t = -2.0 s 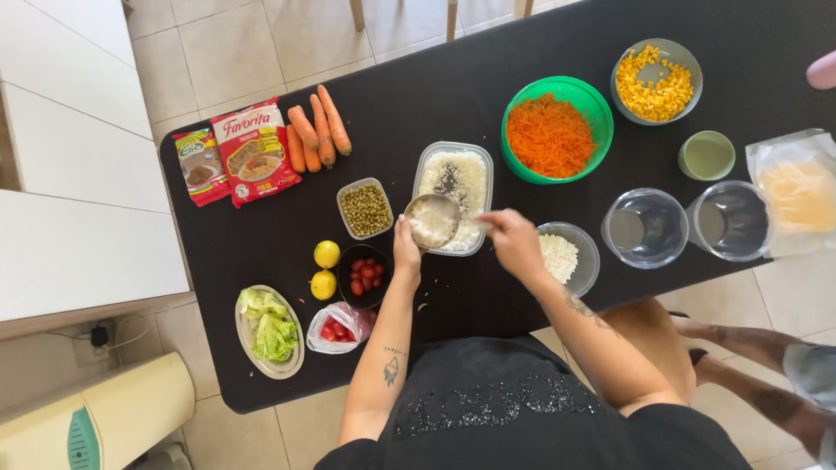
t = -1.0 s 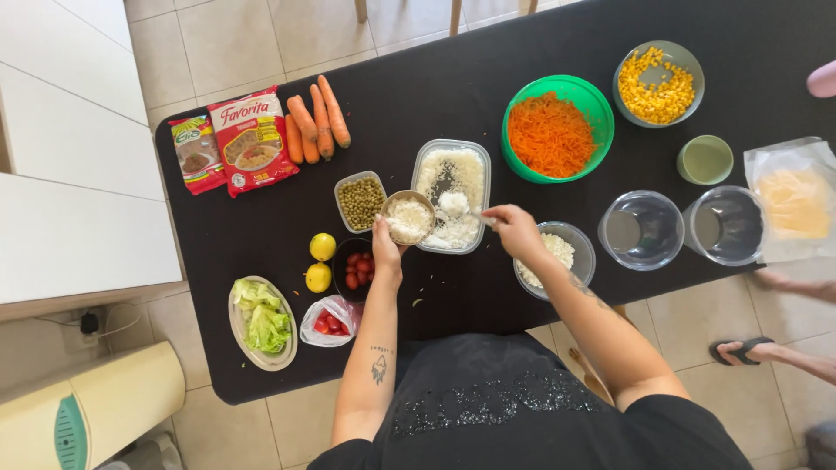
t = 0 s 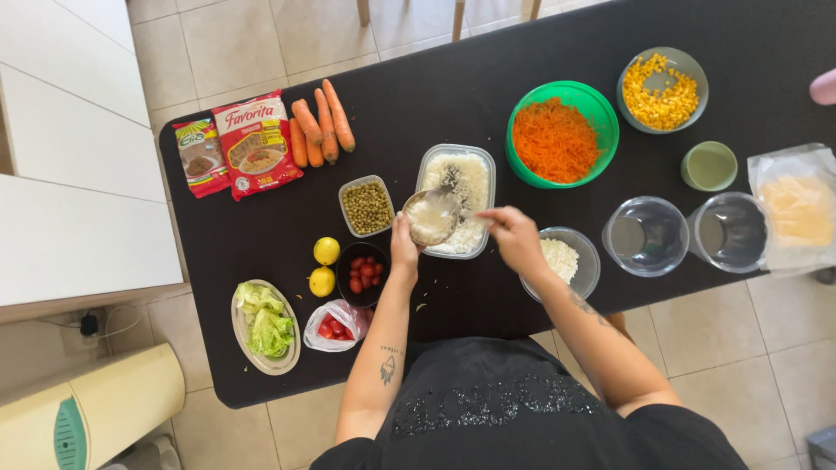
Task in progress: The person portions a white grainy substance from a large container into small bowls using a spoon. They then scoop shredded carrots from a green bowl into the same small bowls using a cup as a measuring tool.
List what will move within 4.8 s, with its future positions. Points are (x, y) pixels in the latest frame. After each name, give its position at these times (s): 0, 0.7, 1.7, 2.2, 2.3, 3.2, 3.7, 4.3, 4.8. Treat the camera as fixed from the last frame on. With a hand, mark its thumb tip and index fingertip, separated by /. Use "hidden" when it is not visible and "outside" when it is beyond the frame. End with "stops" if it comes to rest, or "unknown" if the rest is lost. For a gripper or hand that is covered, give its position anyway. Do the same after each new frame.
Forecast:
small brown cup: (430, 218) (394, 225) (430, 228) (419, 246) (426, 250) (660, 256) (669, 231) (717, 240) (732, 235)
metal spoon: (460, 211) (464, 230) (461, 209) (461, 231) stops
left hand: (399, 211)/(404, 207) (363, 222)/(365, 220) (399, 220)/(404, 217) (387, 238)/(392, 232) (394, 238)/(398, 231) (627, 239)/(621, 234) (643, 285)/(628, 286) (634, 271)/(634, 283) (652, 272)/(642, 284)
right hand: (489, 225)/(478, 213) (487, 237)/(477, 231) (493, 230)/(484, 219) (467, 245)/(463, 235) (464, 249)/(458, 235) (687, 271)/(681, 252) (665, 257)/(672, 232) (719, 265)/(739, 233) (738, 255)/(759, 231)

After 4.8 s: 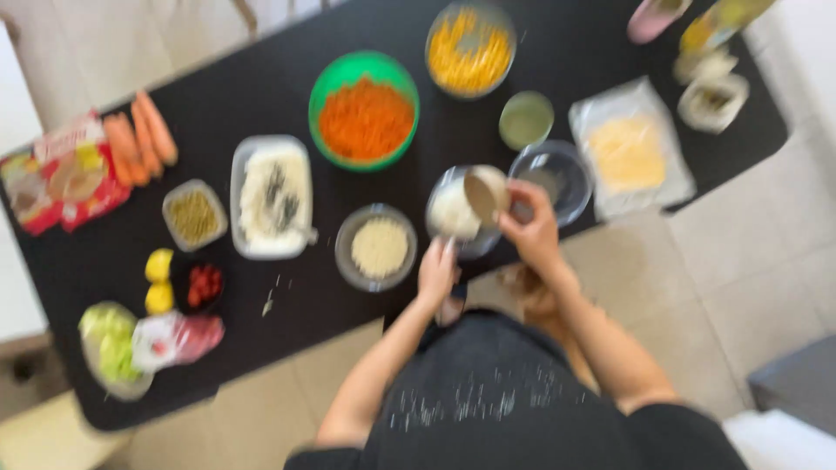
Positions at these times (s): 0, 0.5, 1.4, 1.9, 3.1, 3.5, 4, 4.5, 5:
small brown cup: (487, 195) (487, 195) (199, 305) (245, 283) (253, 273) (253, 270) (252, 271) (227, 259) (224, 220)
metal spoon: (297, 230) (297, 230) (294, 212) (272, 165) (295, 173) (299, 202) (298, 221) (287, 215) (246, 224)
left hand: (450, 242)/(451, 255) (450, 254)/(454, 262) (155, 308)/(178, 296) (214, 267)/(234, 259) (219, 262)/(237, 253) (219, 259)/(239, 251) (219, 260)/(236, 252) (192, 250)/(213, 242) (186, 213)/(209, 204)
right hand: (496, 214)/(511, 186) (514, 201)/(512, 186) (286, 224)/(290, 223) (262, 170)/(255, 165) (294, 195)/(279, 179) (293, 221)/(279, 211) (295, 223)/(284, 222) (283, 223)/(275, 215) (245, 230)/(222, 225)

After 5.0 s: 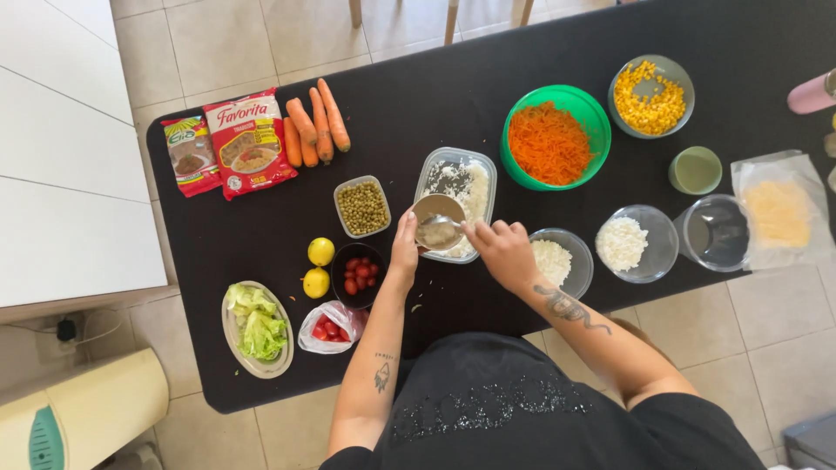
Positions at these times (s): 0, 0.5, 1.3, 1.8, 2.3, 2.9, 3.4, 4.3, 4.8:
small brown cup: (438, 222) (419, 227) (422, 215) (420, 211) (419, 214) (414, 214) (419, 215) (408, 216) (439, 208)
metal spoon: (449, 228) (465, 232) (479, 196) (469, 184) (455, 240) (477, 208) (452, 199) (465, 232) (452, 205)
left hand: (411, 211)/(417, 204) (395, 224)/(396, 216) (395, 212)/(398, 201) (391, 211)/(392, 203) (392, 217)/(391, 212) (386, 216)/(387, 205) (390, 215)/(392, 206) (381, 218)/(381, 211) (413, 208)/(414, 199)
right hand: (484, 238)/(465, 230) (487, 238)/(471, 233) (504, 206)/(492, 198) (499, 202)/(485, 191) (474, 240)/(465, 239) (503, 218)/(491, 209) (499, 218)/(478, 202) (489, 238)/(478, 231) (485, 231)/(465, 217)

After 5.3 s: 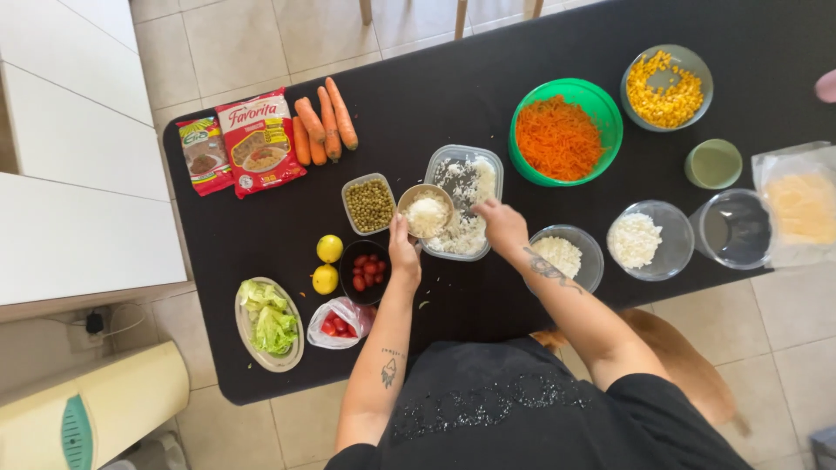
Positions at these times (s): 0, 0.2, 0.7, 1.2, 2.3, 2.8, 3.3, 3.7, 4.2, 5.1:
small brown cup: (426, 211) (422, 212) (417, 207) (444, 205) (414, 208) (416, 215) (422, 216) (406, 204) (443, 201) (423, 217)
metal spoon: (470, 204) (462, 238) (474, 229) (477, 193) (469, 182) (470, 194) (456, 246) (470, 225) (460, 199) (477, 238)
left hand: (399, 215)/(398, 207) (395, 214)/(393, 211) (389, 211)/(389, 202) (421, 204)/(419, 195) (389, 215)/(386, 207) (391, 219)/(389, 213) (396, 216)/(395, 211) (380, 211)/(378, 203) (417, 204)/(416, 196) (399, 222)/(395, 217)
right hand: (492, 218)/(475, 213) (478, 241)/(467, 239) (495, 239)/(486, 230) (505, 206)/(491, 196) (497, 196)/(478, 188) (499, 204)/(481, 199) (472, 247)/(462, 245) (490, 238)/(479, 227) (495, 214)/(473, 199) (499, 243)/(488, 240)

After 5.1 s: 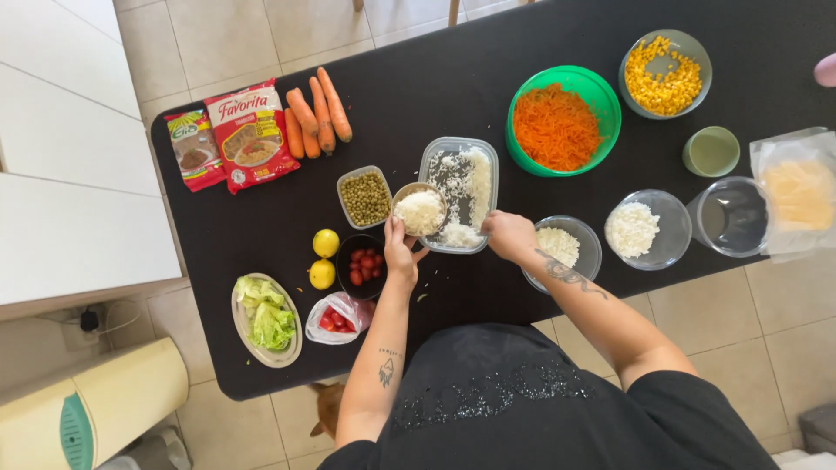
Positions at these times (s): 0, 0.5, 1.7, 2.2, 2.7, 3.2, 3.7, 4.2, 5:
small brown cup: (419, 210) (407, 203) (423, 202) (422, 207) (426, 213) (435, 202) (443, 211) (455, 214) (700, 245)
metal spoon: (474, 231) (458, 228) (471, 209) (458, 219) stops
left hand: (395, 215)/(392, 210) (384, 208)/(380, 201) (398, 208)/(396, 200) (407, 213)/(404, 218) (403, 217)/(399, 209) (404, 201)/(406, 191) (408, 202)/(415, 179) (430, 215)/(437, 182) (542, 249)/(544, 239)
right hand: (497, 236)/(485, 233) (478, 235)/(468, 227) (484, 208)/(479, 195) (444, 256)/(426, 237) (457, 163)/(432, 168) (466, 195)/(458, 183) (470, 206)/(464, 190) (483, 213)/(479, 196) (732, 261)/(730, 250)

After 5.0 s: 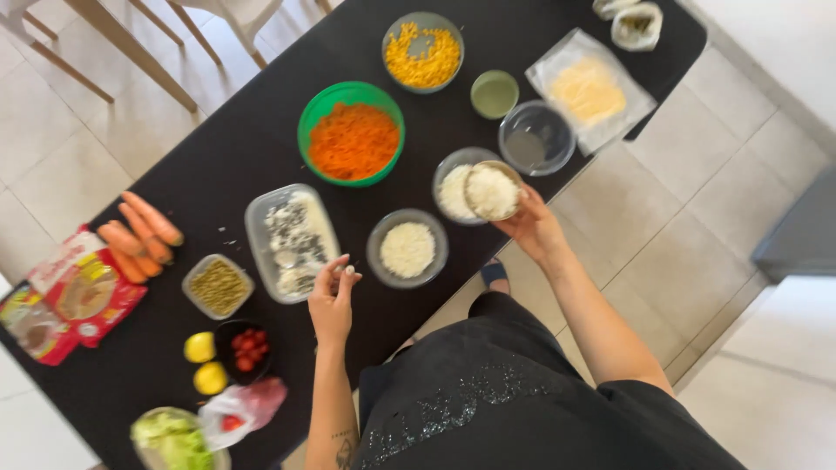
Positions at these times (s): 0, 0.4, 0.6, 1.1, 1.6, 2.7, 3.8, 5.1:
small brown cup: (492, 191) (571, 116) (556, 127) (589, 100) (595, 105) (578, 124) (588, 111) (586, 104)
left hand: (349, 268)/(347, 258) (487, 228)/(484, 218) (515, 226)/(511, 215) (545, 164)/(551, 176) (557, 162)/(563, 175) (552, 162)/(556, 173) (570, 154)/(580, 114) (562, 158)/(572, 127)
right hand: (521, 192)/(517, 182) (595, 116)/(597, 100) (561, 143)/(559, 124) (588, 125)/(603, 99) (608, 115)/(625, 95) (584, 138)/(589, 114) (605, 113)/(604, 87) (596, 120)/(598, 89)

